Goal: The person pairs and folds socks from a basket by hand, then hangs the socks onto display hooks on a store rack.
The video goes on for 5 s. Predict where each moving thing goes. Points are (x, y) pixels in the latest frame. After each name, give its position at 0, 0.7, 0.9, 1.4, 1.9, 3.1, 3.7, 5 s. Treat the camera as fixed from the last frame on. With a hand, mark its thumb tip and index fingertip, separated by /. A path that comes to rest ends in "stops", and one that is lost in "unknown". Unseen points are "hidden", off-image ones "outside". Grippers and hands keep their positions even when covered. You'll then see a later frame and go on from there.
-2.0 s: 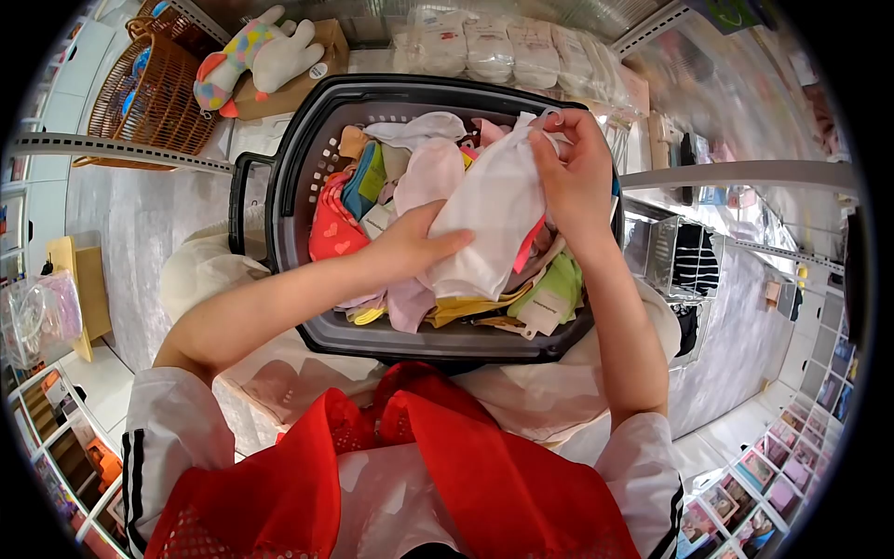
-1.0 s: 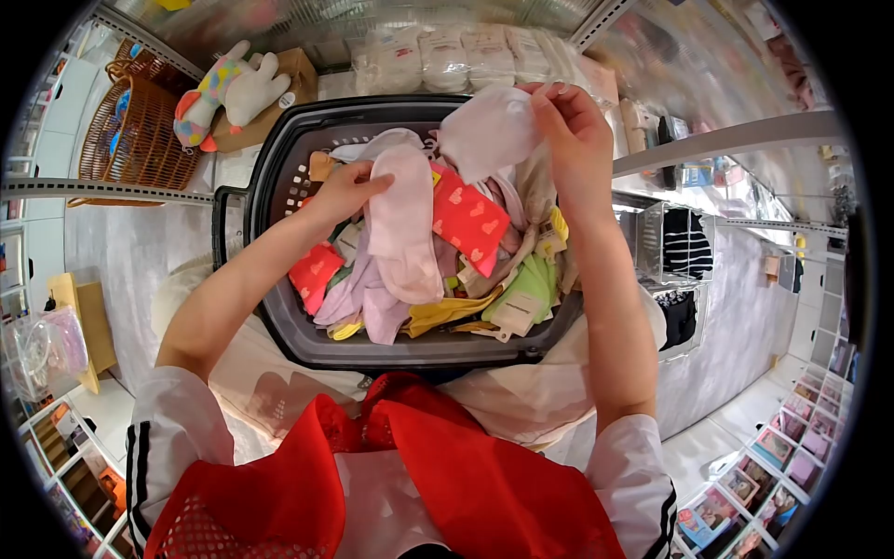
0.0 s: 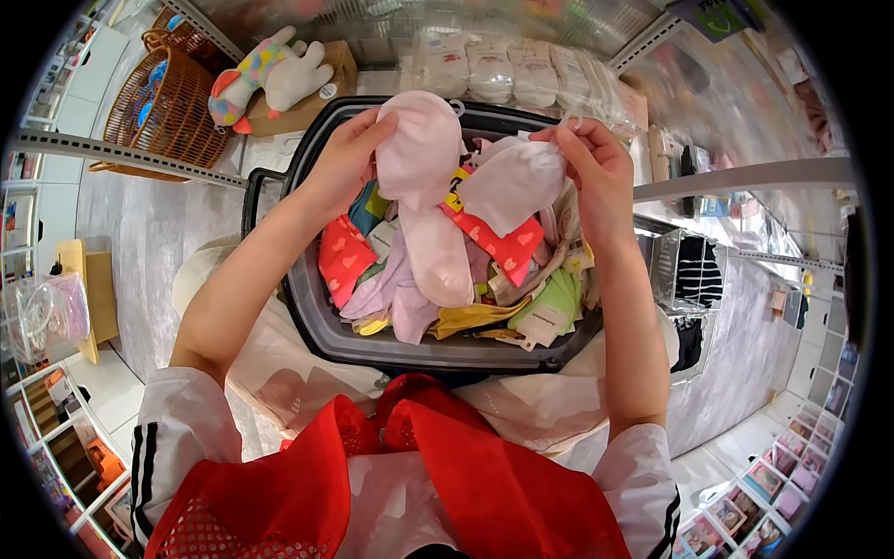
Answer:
white ankle socks with plastic hook: (513, 182) (519, 167) (521, 166) (487, 222) (477, 235) (482, 223) (484, 214) (488, 211)
pale pink ankle socks: (418, 150) (418, 154) (417, 157) (417, 183) (422, 208) (424, 204) (403, 174) (398, 195)
left hand: (392, 117)/(408, 115) (405, 125)/(413, 117) (404, 125)/(414, 122) (419, 152)/(430, 145) (436, 178)/(444, 176) (433, 171)/(435, 171) (389, 123)/(404, 125) (402, 141)/(402, 131)
right hand: (566, 130)/(560, 129) (561, 133)/(558, 129) (565, 130)/(562, 123) (490, 169)/(493, 154) (463, 200)/(453, 173) (486, 166)/(470, 161) (495, 161)/(498, 128) (516, 148)/(510, 143)

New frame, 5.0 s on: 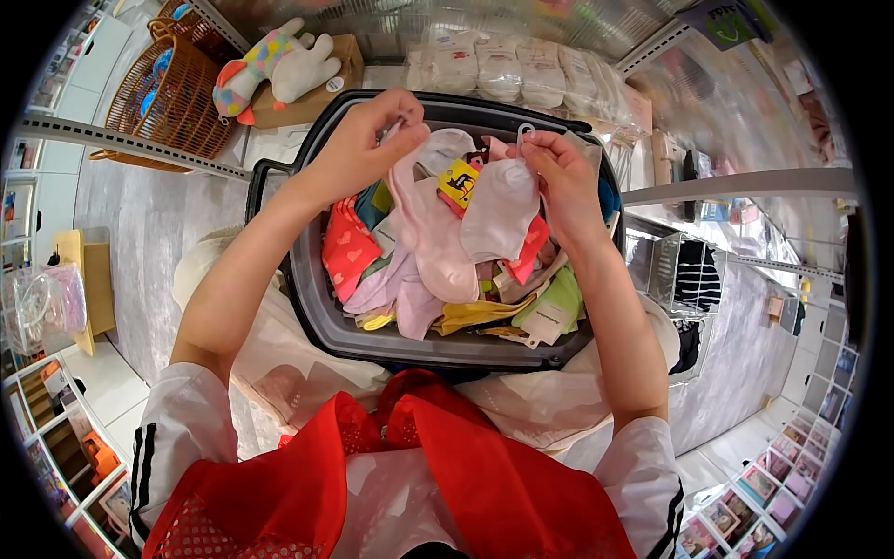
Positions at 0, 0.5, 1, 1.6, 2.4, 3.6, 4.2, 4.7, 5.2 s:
white ankle socks with plastic hook: (499, 208) (498, 209) (489, 223) (483, 234) (480, 232) (489, 220) (490, 209) (486, 194) (481, 143)
pale pink ankle socks: (412, 189) (427, 159) (441, 199) (438, 212) (436, 209) (431, 201) (427, 188) (430, 169) (426, 113)
left hand: (416, 134)/(416, 125) (429, 133)/(431, 94) (453, 174)/(460, 147) (446, 172)/(458, 134) (448, 154)/(454, 113) (442, 154)/(446, 122) (424, 127)/(429, 112) (420, 94)/(423, 85) (416, 42)/(421, 29)
right hand: (528, 146)/(522, 141) (522, 147)/(514, 138) (497, 158)/(494, 158) (472, 182)/(474, 182) (471, 184)/(481, 178) (508, 157)/(496, 158) (524, 144)/(517, 140) (522, 130)/(517, 129) (527, 110)/(523, 101)

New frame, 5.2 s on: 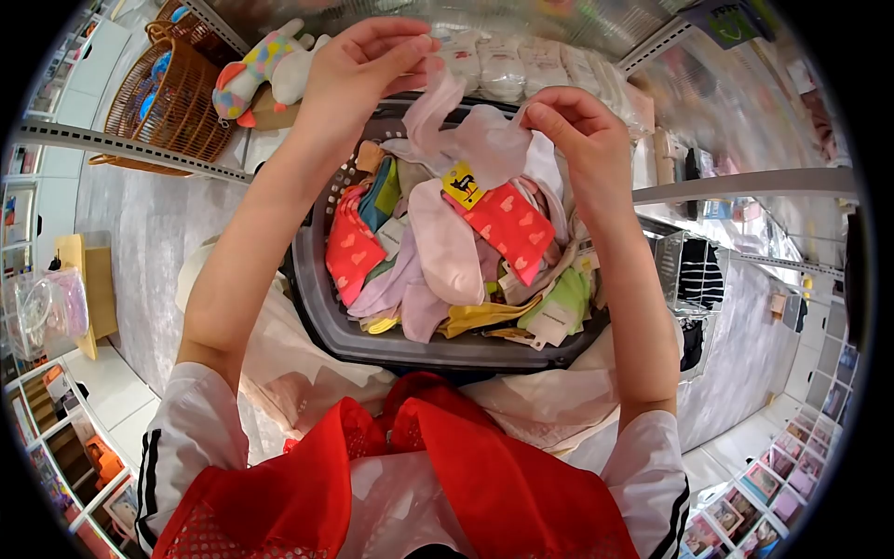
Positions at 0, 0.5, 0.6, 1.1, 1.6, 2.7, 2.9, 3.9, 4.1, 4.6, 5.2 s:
white ankle socks with plastic hook: (487, 145) (471, 200) (476, 190) (505, 188) (521, 156) (519, 156) (522, 163) (507, 183) (503, 193) (494, 184) (449, 152)
pale pink ankle socks: (432, 115) (437, 196) (438, 195) (458, 176) (451, 148) (452, 127) (453, 131) (469, 173) (473, 181) (457, 188) (477, 102)
left hand: (420, 42)/(425, 29) (480, 102)/(478, 86) (486, 111)/(488, 93) (482, 112)/(482, 101) (460, 94)/(458, 79) (448, 71)/(446, 53) (448, 73)/(449, 54) (482, 117)/(482, 102) (488, 116)/(492, 104) (496, 126)/(498, 110) (433, 48)/(440, 30)
right hand: (534, 111)/(530, 103) (509, 155)/(503, 149) (513, 135)/(507, 129) (517, 121)/(522, 123) (555, 107)/(563, 120) (559, 105)/(554, 96) (555, 106)/(554, 98) (516, 124)/(519, 116) (517, 124)/(524, 116) (514, 128)/(526, 118) (476, 165)/(476, 135)

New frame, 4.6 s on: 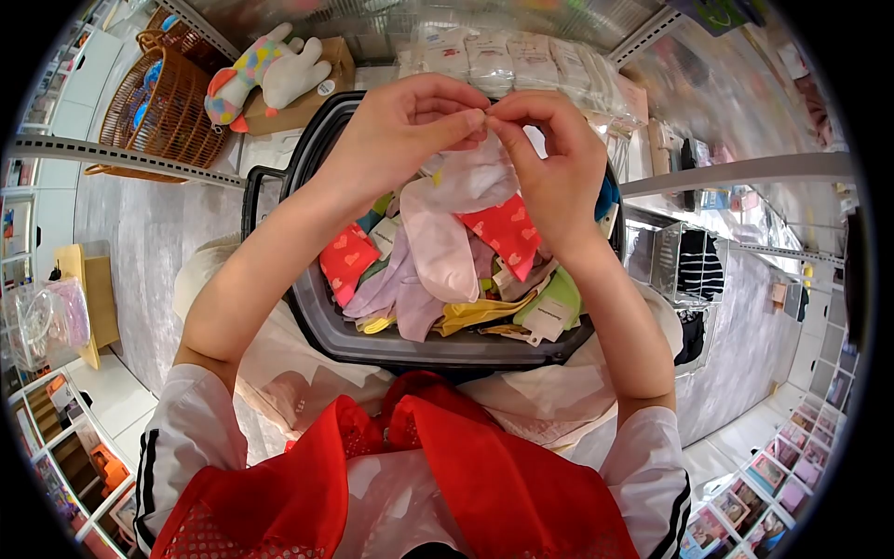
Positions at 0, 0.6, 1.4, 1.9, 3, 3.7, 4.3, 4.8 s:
white ankle socks with plastic hook: (478, 179) (432, 149) (508, 133) (473, 138) (472, 171) (466, 195) stops
pale pink ankle socks: (440, 184) (450, 97) (469, 84) (438, 94) (441, 94) (415, 154) (402, 220) (402, 220)
left hand: (478, 120)/(480, 104) (409, 45)/(416, 27) (494, 129)/(516, 137) (472, 159)/(479, 132) (467, 149)/(474, 126) (453, 184)/(461, 178) (434, 172)/(435, 144) (401, 144)/(412, 126)
right hand: (496, 122)/(508, 111) (461, 161)/(461, 131) (521, 109)/(500, 95) (485, 126)/(492, 97) (491, 145)/(491, 108) (477, 159)/(481, 152) (462, 160)/(469, 146) (458, 178)/(456, 177)

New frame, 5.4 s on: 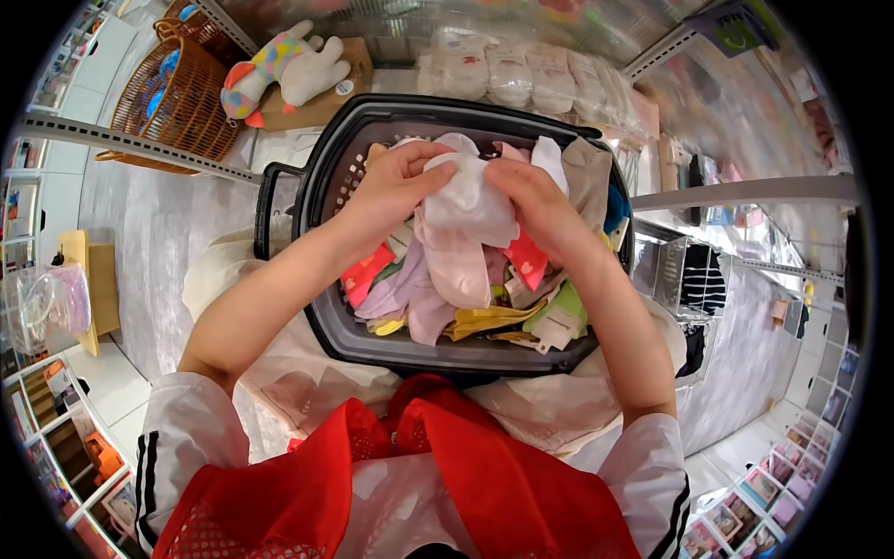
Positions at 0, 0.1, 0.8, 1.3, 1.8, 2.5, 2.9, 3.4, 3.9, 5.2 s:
white ankle socks with plastic hook: (469, 203) (467, 203) (432, 202) (415, 138) (431, 136) (435, 121) (429, 146) (452, 180) (456, 187) (464, 195)
left hand: (449, 166)/(457, 158) (450, 170)/(456, 163) (384, 115)/(401, 121) (338, 96)/(367, 85) (362, 93)/(405, 87) (342, 80)/(390, 70) (371, 82)/(376, 81) (444, 159)/(442, 136) (442, 160)/(447, 148) (447, 162)/(468, 156)
right hand: (485, 177)/(469, 182) (474, 187)/(463, 184) (431, 212)/(423, 208) (486, 176)/(492, 144) (490, 172)/(484, 158) (514, 156)/(503, 142) (483, 199)/(466, 167) (475, 175)/(463, 165) (472, 178)/(482, 159) (489, 166)/(494, 143)

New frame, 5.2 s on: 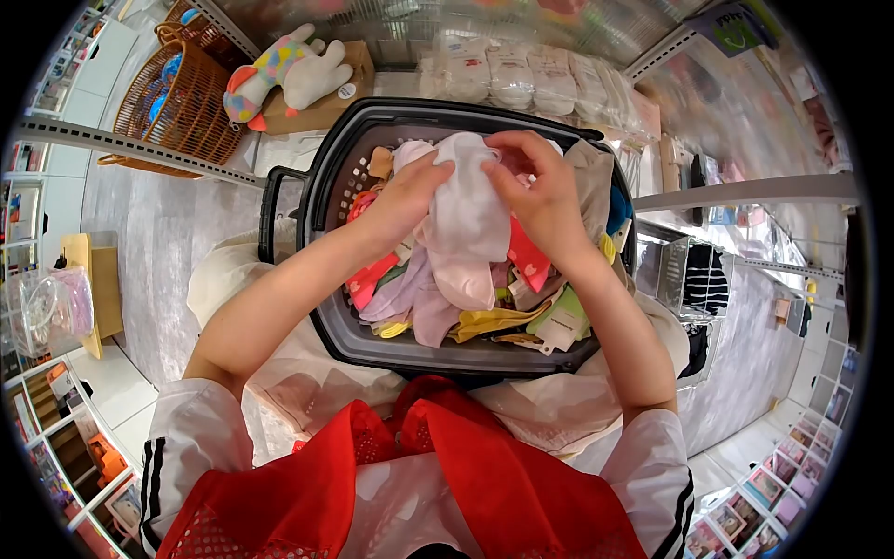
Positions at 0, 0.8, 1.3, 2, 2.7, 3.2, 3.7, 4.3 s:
white ankle socks with plastic hook: (468, 198) (474, 186) (461, 202) (373, 176) (394, 175) (391, 184) (405, 205) (416, 235)
pale pink ankle socks: (417, 196) (417, 196) (417, 196) (417, 196) (439, 201) (474, 150) (484, 186) (495, 185)
left hand: (450, 165)/(471, 159) (444, 165)/(467, 157) (446, 158)/(457, 159) (317, 70)/(337, 61) (358, 88)/(391, 93) (386, 100)/(404, 120) (447, 145)/(455, 154) (470, 194)/(469, 179)
right hand: (492, 170)/(496, 146) (496, 149)/(486, 150) (467, 188)/(470, 177) (418, 263)/(406, 259) (442, 230)/(443, 226) (535, 168)/(512, 132) (497, 214)/(490, 173) (516, 179)/(508, 155)

